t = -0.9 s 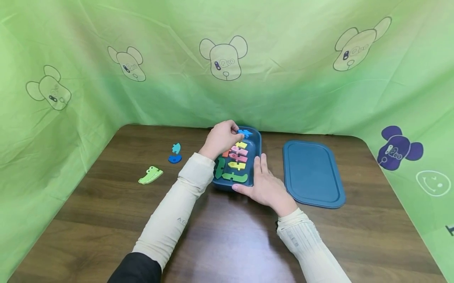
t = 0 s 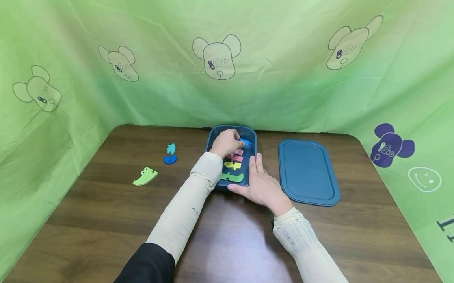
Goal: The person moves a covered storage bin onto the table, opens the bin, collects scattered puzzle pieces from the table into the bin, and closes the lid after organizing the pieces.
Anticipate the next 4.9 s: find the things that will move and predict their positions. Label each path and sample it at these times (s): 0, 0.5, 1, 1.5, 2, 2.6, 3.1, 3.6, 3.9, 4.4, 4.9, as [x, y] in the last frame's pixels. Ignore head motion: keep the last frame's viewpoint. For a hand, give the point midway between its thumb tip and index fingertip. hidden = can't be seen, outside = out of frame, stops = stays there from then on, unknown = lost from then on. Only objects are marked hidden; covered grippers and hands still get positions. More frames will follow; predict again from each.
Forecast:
blue fish-shaped puzzle piece: [245, 143] [245, 150] [245, 157] stops
turquoise fish-shaped puzzle piece: [171, 149] [171, 149] [171, 149] [171, 148] [172, 147] [171, 148] [170, 146] [175, 138] [185, 135] [200, 136] [216, 134]
left hand: [253, 142] [257, 155] [251, 133] [214, 137] [185, 150] [180, 153] [178, 148] [184, 139] [195, 136] [210, 136] [226, 134]

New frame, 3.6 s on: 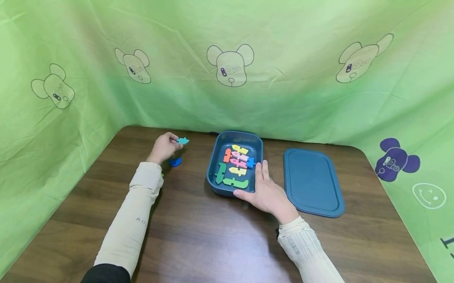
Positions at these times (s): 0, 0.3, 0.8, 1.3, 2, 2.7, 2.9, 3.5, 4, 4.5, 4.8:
turquoise fish-shaped puzzle piece: [183, 141] [193, 138] [208, 140] [225, 139] [246, 134] [249, 142] [249, 146] [249, 151] stops
left hand: [192, 143] [202, 139] [218, 141] [233, 139] [254, 135] [259, 142] [258, 145] [254, 142] [239, 127] [192, 154] [186, 165]

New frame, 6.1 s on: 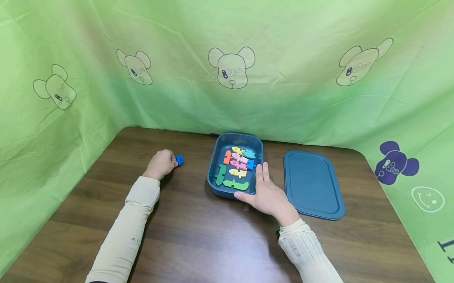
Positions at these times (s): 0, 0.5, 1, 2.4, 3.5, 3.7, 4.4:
rounded dark blue puzzle piece: [179, 160] [187, 154] [202, 149] [249, 172] [248, 176] stops
left hand: [187, 164] [195, 157] [209, 154] [255, 174] [188, 171] [171, 175] [160, 184]

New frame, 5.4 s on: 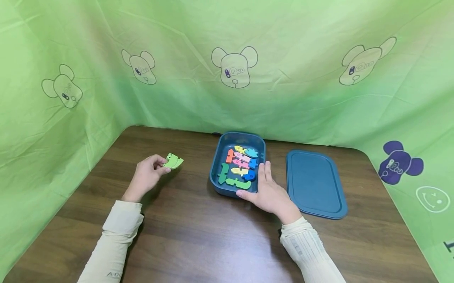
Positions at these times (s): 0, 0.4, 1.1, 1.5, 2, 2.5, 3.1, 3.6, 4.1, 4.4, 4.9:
light green crocodile puzzle piece: [172, 162] [184, 160] [208, 157] [218, 161] [229, 167] [232, 168] [231, 172] stops
left hand: [180, 166] [191, 165] [214, 162] [225, 164] [239, 167] [241, 170] [241, 167] [283, 182] [311, 205] [314, 203] [315, 200]

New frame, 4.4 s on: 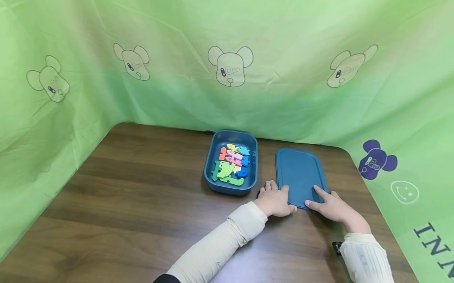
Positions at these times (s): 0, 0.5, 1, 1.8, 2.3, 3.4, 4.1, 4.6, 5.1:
blue storage bin lid: [302, 178] [302, 179] [307, 174] [271, 160] [242, 159] [232, 159] stops
left hand: [304, 197] [304, 194] [304, 189] [267, 178] [238, 176] [227, 178] [239, 151] stops
right hand: [323, 193] [331, 192] [336, 192] [295, 187] [265, 185] [253, 184] [253, 162] [254, 152] [254, 152]

